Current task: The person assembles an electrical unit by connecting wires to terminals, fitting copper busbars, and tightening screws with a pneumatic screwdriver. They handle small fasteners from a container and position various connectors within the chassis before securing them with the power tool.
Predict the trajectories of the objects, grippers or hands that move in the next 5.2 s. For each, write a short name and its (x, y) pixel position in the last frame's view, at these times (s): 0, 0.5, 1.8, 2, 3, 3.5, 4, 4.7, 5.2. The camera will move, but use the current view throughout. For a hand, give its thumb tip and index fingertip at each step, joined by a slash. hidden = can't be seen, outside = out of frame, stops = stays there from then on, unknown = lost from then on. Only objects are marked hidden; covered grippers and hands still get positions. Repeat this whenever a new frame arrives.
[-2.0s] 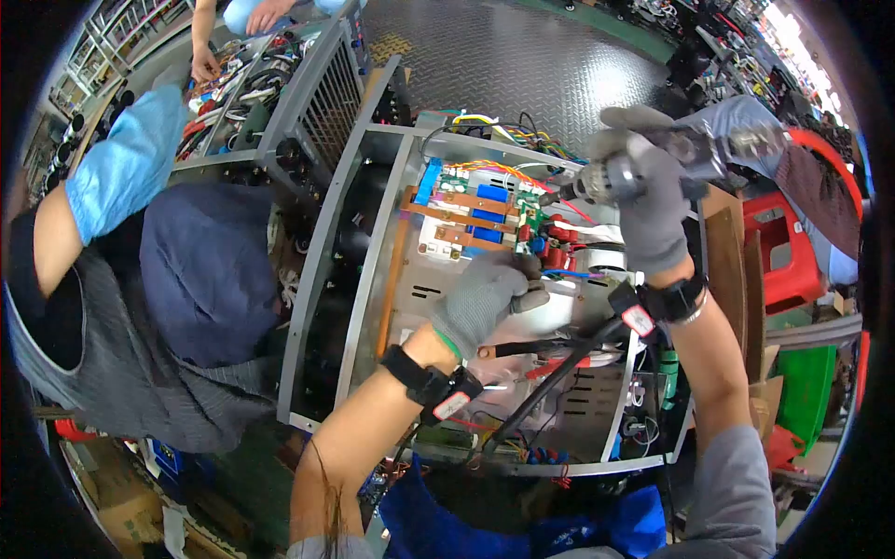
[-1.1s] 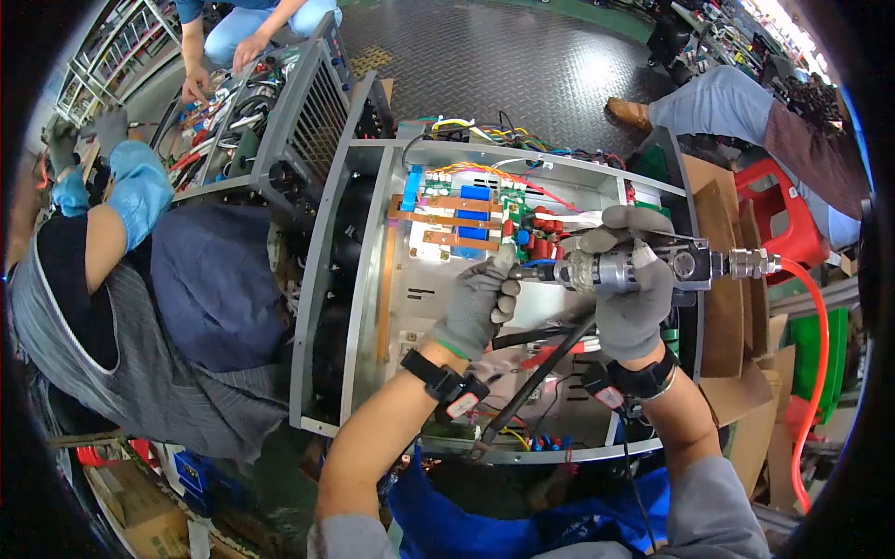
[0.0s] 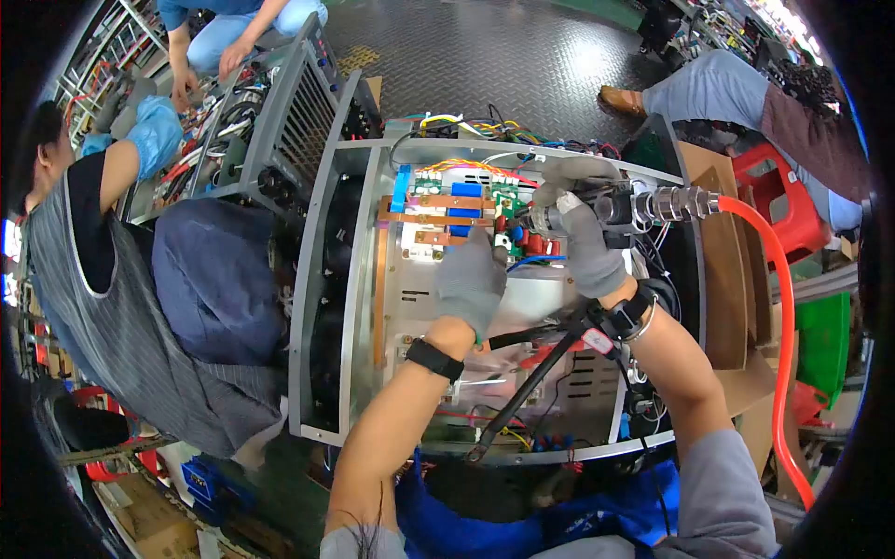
pneumatic screwdriver with red hose: (608, 211) (577, 220) (632, 198) (642, 230) (638, 225) (642, 230) (615, 202) (571, 167) (553, 168)
left hand: (498, 248)/(482, 243) (494, 248)/(489, 249) (479, 267)/(492, 254) (491, 258)/(503, 256) (486, 258)/(500, 251) (493, 262)/(503, 273) (495, 271)/(499, 237) (477, 262)/(482, 239) (479, 256)/(481, 238)
right hand: (556, 203)/(545, 182) (530, 213)/(526, 195) (594, 177)/(571, 152) (611, 208)/(601, 176) (618, 207)/(601, 182) (656, 211)/(629, 178) (593, 185)/(584, 175) (531, 168)/(526, 155) (507, 183)/(508, 164)

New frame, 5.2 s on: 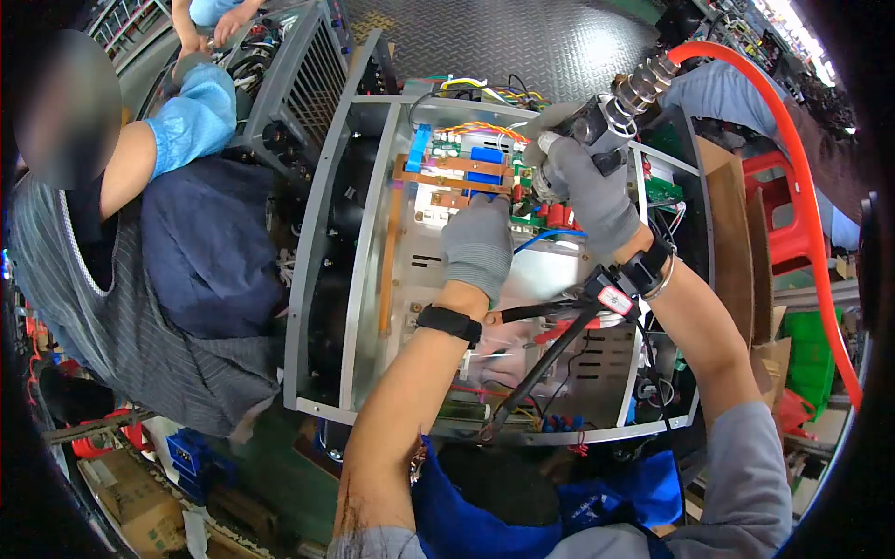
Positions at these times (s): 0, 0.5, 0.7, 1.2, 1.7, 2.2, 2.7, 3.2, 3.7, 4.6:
pneumatic screwdriver with red hose: (592, 136) (588, 150) (599, 105) (580, 92) (587, 96) (571, 93) (596, 81) (581, 79) (592, 90) (587, 93)
left hand: (497, 224)/(500, 206) (508, 253)/(499, 242) (505, 252)/(497, 244) (511, 258)/(500, 253) (511, 257)/(500, 252) (510, 242)/(505, 230) (632, 97)/(590, 62) (614, 93)/(584, 68) (615, 98)/(573, 70) (609, 111)/(580, 82)
right hand: (544, 146)/(545, 127) (544, 145)/(529, 141) (573, 85)/(558, 90) (545, 88)/(546, 83) (548, 88)/(549, 89) (530, 102)/(530, 88) (557, 99)/(554, 84) (532, 101)/(546, 77) (534, 108)/(543, 85) (562, 108)/(560, 85)

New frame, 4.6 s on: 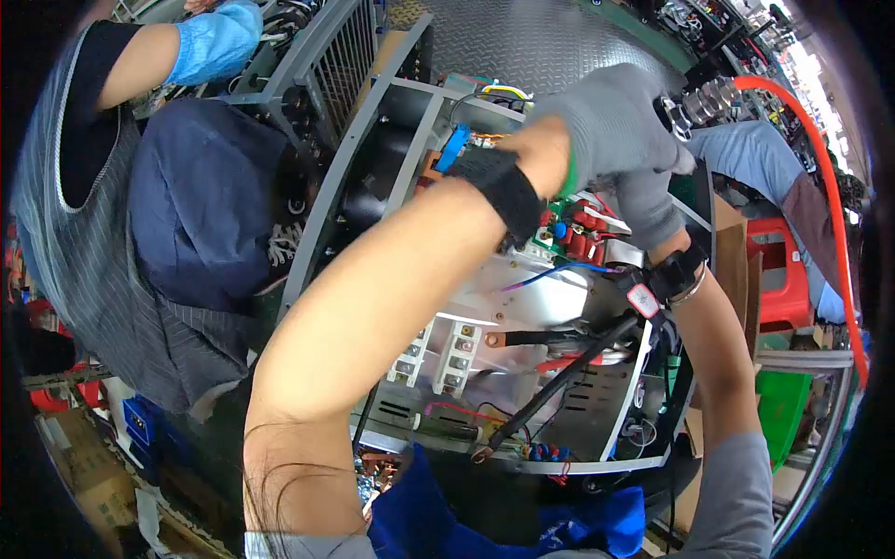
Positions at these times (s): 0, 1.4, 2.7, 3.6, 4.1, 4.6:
pneumatic screwdriver with red hose: (643, 136) (633, 138) (639, 164) (646, 191) (640, 189) (543, 127)
left hand: (674, 164)/(647, 126) (543, 247)/(550, 259) (519, 250)/(529, 256) (521, 259)/(526, 262) stops
right hand: (609, 142)/(609, 118) (596, 131)/(584, 119) (594, 156)/(590, 143) (602, 183)/(595, 171) (590, 188)/(588, 176) (501, 123)/(495, 108)

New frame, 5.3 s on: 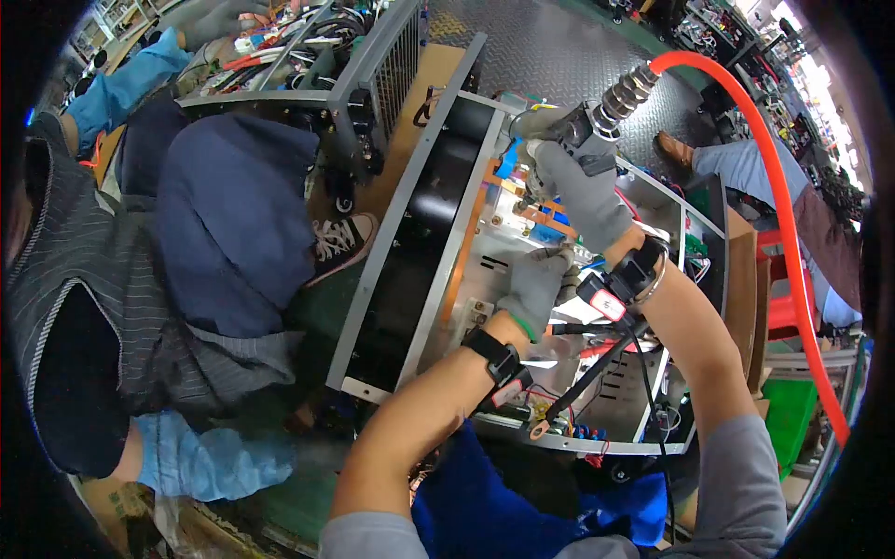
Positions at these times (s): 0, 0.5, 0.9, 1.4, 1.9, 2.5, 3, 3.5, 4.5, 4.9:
pneumatic screwdriver with red hose: (576, 137) (584, 125) (579, 121) (584, 108) (576, 115) (747, 153) (650, 450) (602, 437) stops
thin red wire with blue connector: hidden hidden hidden hidden hidden (617, 192) (617, 192) (617, 192) (594, 173) (593, 171)
left hand: (572, 253)/(575, 260) (569, 254)/(572, 260) (571, 251)/(573, 259) (568, 254)/(571, 261) (567, 252)/(571, 255) (559, 245)/(567, 258) (557, 249)/(565, 250) (565, 153)/(550, 147) (575, 184)/(560, 177) (579, 183)/(562, 180)
right hand: (537, 146)/(533, 133) (540, 133)/(539, 123) (536, 134)/(535, 124) (542, 113)/(537, 103) (539, 118)/(546, 112) (767, 159)/(740, 104) (656, 451)/(674, 426) (676, 249)/(671, 231) (597, 173)/(598, 174) (591, 181)/(591, 179)

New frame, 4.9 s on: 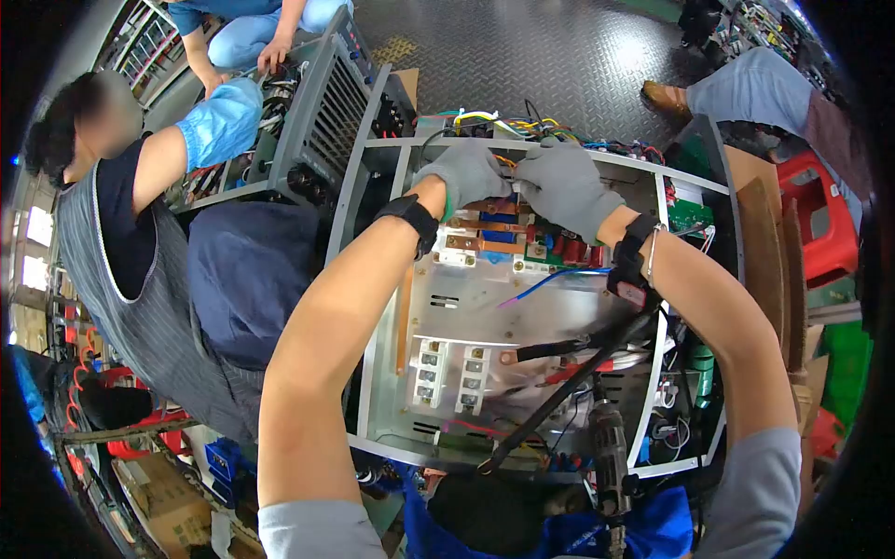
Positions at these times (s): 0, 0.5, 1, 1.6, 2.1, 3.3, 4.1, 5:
thick black cable with copper lug: (573, 383) (573, 383) (573, 383) (573, 383) (573, 383) (573, 383) (573, 383) (660, 323)
blue wire with spade connector: (552, 275) (552, 275) (552, 271) (554, 245) (548, 254) (566, 280) stops
thin red wire with blue connector: (529, 170) (527, 177) (558, 183) stops
left hand: (510, 192)/(494, 193) (498, 196)/(490, 187) (501, 195)/(487, 188) (512, 219)/(494, 212) (511, 219)/(501, 214) (525, 386)/(521, 372) (372, 484)/(371, 478) (516, 456)/(534, 428)
right hand: (521, 186)/(525, 181) (525, 185)/(530, 179) (539, 287)/(545, 287) (528, 234)/(545, 239) (531, 265)/(533, 266) (573, 426)/(554, 381) (609, 504)/(596, 480) (632, 374)/(608, 360)

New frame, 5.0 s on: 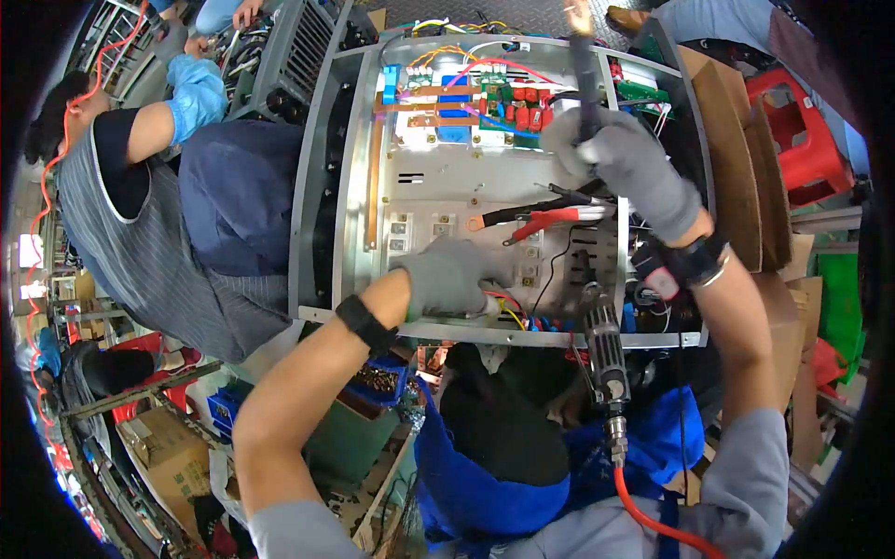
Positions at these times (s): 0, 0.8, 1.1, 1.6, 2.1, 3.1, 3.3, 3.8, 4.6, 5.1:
thick black cable with copper lug: (589, 119) (552, 283) (552, 283) (552, 283) (552, 283) (552, 283) (552, 283) (552, 283) (552, 283) (596, 258)
thin yellow wire: (512, 314) (476, 308) (499, 244) (505, 245) (493, 237) (505, 153) (477, 184) (462, 183) (440, 200) (462, 172)
left hand: (487, 310)/(504, 283) (445, 266)/(466, 256) (492, 255)/(502, 233) (497, 242)/(499, 227) (479, 227)/(490, 239) outside/(411, 3) (424, 86)/(436, 99) (432, 136)/(431, 147) (427, 127)/(403, 120) (514, 233)/(518, 206)
right hand: (574, 171)/(552, 172) (515, 303)/(524, 308) (516, 269)/(525, 275) (523, 243)/(519, 255) (519, 252)/(518, 228) (401, 17)/(414, 3) (429, 115)/(435, 105) (455, 185)/(472, 182) (530, 199)/(521, 192) (579, 322)/(566, 308)

